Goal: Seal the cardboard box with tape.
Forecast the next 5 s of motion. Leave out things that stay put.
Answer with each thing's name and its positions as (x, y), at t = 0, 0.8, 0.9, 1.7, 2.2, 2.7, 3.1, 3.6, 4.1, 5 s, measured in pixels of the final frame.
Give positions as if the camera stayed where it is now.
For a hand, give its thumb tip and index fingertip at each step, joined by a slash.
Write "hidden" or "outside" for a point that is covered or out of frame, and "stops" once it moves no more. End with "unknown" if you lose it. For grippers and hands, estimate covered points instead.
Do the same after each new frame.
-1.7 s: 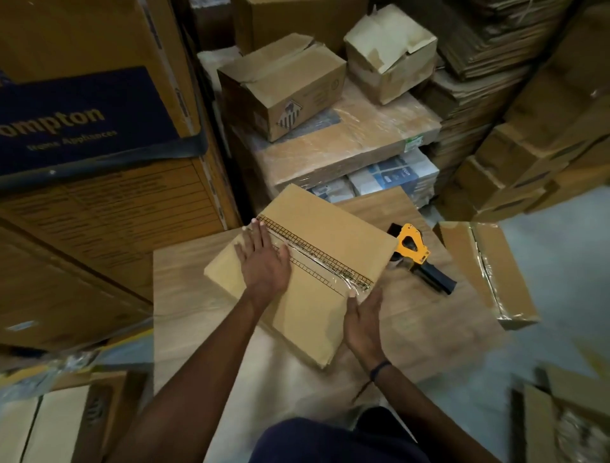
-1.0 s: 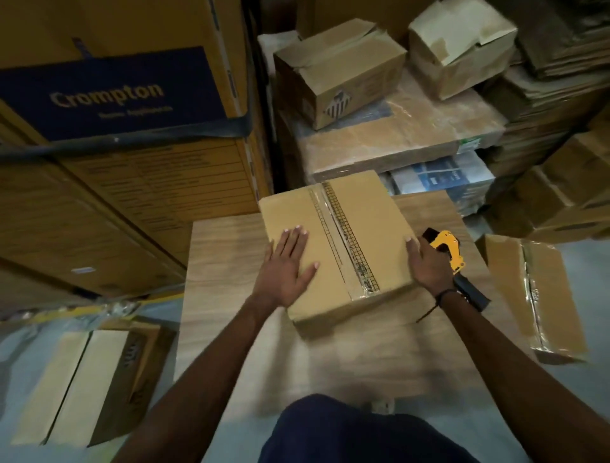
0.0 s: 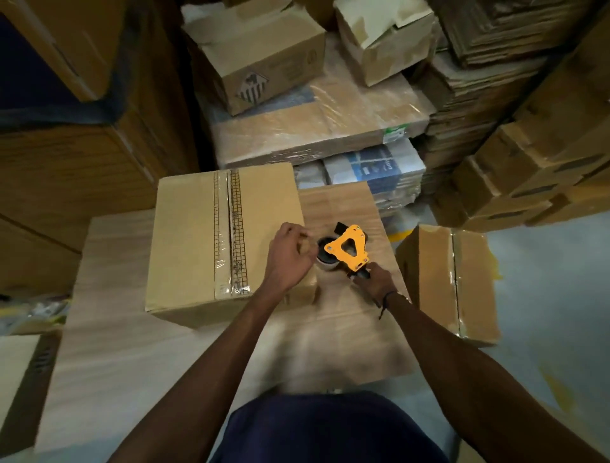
yellow and black tape dispenser: (347, 249) (358, 186) (351, 172) (155, 221) (150, 251) (139, 266) (161, 288) (161, 299) (151, 306) (209, 307)
left hand: (313, 245)/(313, 239) (309, 240)/(312, 241) (305, 236)/(311, 239) (186, 252)/(181, 248) (182, 270)/(181, 264) (171, 271)/(164, 269) (127, 295)/(113, 299) (126, 302)/(112, 306) (140, 315)/(125, 308) (193, 356)/(160, 297)
right hand: (353, 280)/(365, 275) (372, 188)/(369, 223) (370, 174)/(367, 213) (214, 200)/(237, 245) (204, 228)/(233, 265) (195, 247)/(217, 281) (235, 254)/(268, 278) (229, 265)/(262, 289) (226, 268)/(259, 290) (257, 263)/(291, 285)

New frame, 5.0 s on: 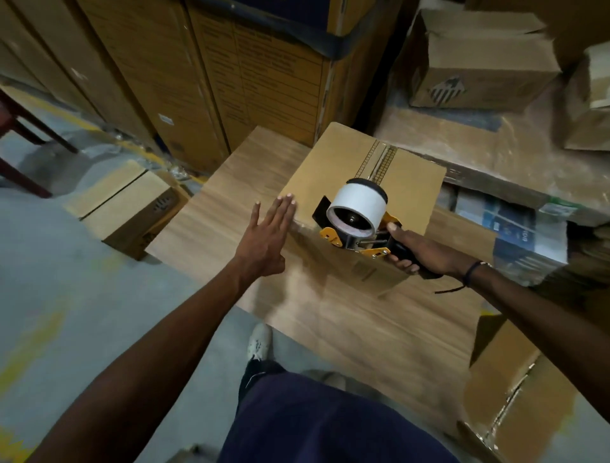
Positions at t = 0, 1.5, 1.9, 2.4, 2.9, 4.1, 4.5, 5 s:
cardboard box with grid-printed seam: (364, 202) (383, 218) (380, 213) (379, 200) (372, 195) (374, 188) (365, 190) (361, 192)
yellow and black tape dispenser: (356, 221) (439, 275) (424, 262) (428, 268) (438, 281) (435, 289) stops
left hand: (280, 262)/(289, 204) (294, 260)/(291, 199) (301, 258)/(290, 204) (402, 242)/(394, 214) (394, 241)/(389, 215) (394, 240)/(389, 213) (391, 241)/(388, 215) (394, 264)/(390, 226)
right hand: (386, 223)/(395, 261) (484, 291)/(490, 324) (477, 265)/(482, 293) (477, 260)/(500, 298) (477, 267)/(490, 301) (430, 253)/(440, 243) (412, 250)/(421, 242) (423, 259)/(420, 245)

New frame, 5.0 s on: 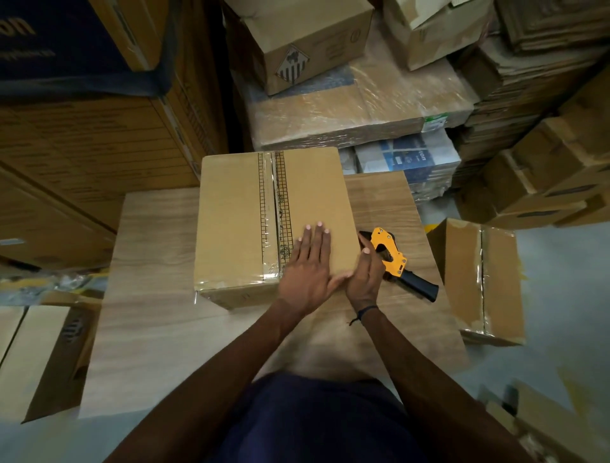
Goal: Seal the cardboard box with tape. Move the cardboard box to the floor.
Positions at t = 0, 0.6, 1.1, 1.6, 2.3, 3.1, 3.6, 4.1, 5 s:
cardboard box with grid-printed seam: (276, 224) (276, 223) (278, 225) (276, 227) (275, 282) (272, 282) (420, 250) outside outside
left hand: (347, 270)/(321, 233) (248, 270)/(237, 237) (228, 254)/(203, 231) (211, 245)/(205, 242) (201, 308)/(198, 302) (207, 252)/(213, 259) (340, 194)/(337, 178) outside/(599, 308) outside
right hand: (368, 247)/(357, 234) (367, 248)/(356, 237) (359, 236)/(357, 231) (337, 226)/(344, 218) (343, 283)/(344, 266) (348, 268)/(344, 260) (542, 311)/(546, 285) outside outside

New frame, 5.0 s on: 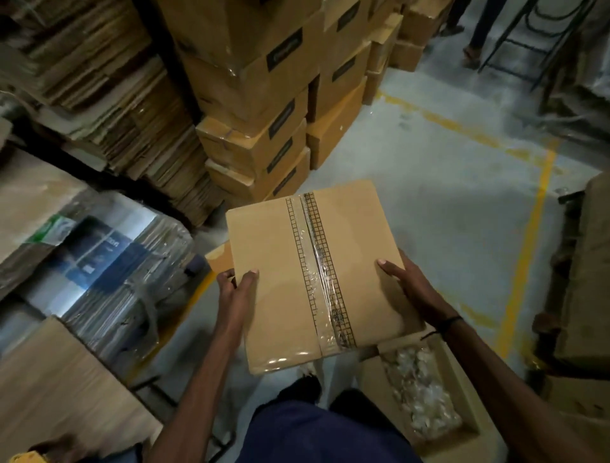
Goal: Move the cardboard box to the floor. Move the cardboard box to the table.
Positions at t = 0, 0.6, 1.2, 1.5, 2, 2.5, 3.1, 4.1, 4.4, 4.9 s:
cardboard box with grid-printed seam: (319, 275) (251, 239) (242, 248) (240, 246) (242, 251) stops
left hand: (254, 269)/(239, 268) (219, 254)/(210, 256) (216, 264)/(200, 269) (213, 276)/(198, 277) (180, 311)/(163, 309) outside unknown
right hand: (378, 260)/(380, 242) (281, 219)/(281, 213) (266, 230)/(269, 228) (273, 223)/(281, 216) (232, 227)/(227, 224) outside outside unknown

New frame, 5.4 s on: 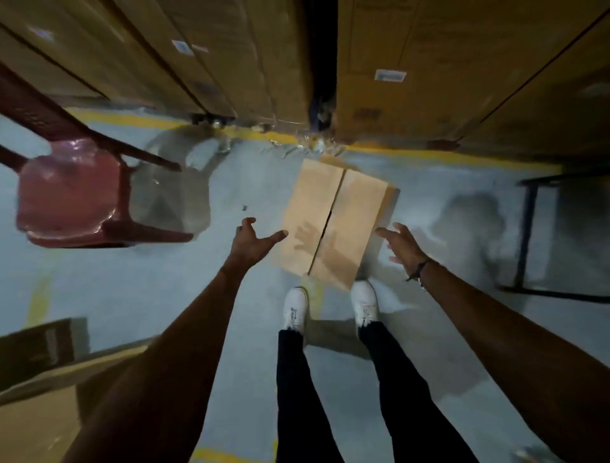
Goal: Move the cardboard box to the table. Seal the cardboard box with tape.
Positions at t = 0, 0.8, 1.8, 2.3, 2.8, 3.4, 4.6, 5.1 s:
pale plain cardboard box: (330, 221) (330, 222) outside hidden hidden outside outside outside
left hand: (287, 231)/(255, 221) (306, 221)/(297, 215) (496, 229)/(489, 153) unknown
right hand: (372, 227)/(390, 225) (346, 240)/(367, 232) outside unknown

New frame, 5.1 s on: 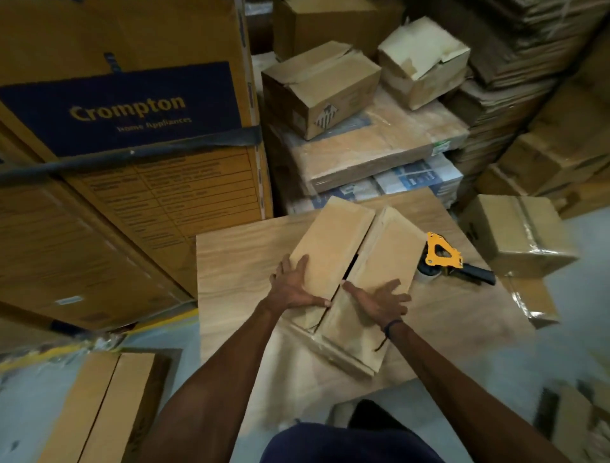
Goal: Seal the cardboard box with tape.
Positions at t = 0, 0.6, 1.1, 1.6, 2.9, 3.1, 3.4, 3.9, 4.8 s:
yellow and black tape dispenser: (443, 257) (443, 257) (443, 257) (443, 257) (436, 236) (431, 205) (396, 180) (314, 211) (290, 223)
pale plain cardboard box: (353, 279) (329, 262) (327, 258) (333, 260) (340, 265) stops
left hand: (331, 302)/(303, 254) (316, 281)/(298, 259) (312, 280)/(289, 267) (315, 268)/(295, 250) (412, 233)/(408, 234) (399, 229)/(406, 232) (374, 206)/(393, 217) (304, 246)/(310, 241) (267, 252)/(262, 249)
right hand: (342, 281)/(399, 281) (345, 274)/(364, 264) (360, 239)/(367, 216) (382, 262)/(398, 241) (459, 236)/(461, 247) (457, 202)/(460, 226) (427, 170)/(420, 204) (342, 192)/(345, 229) (309, 205)/(315, 240)

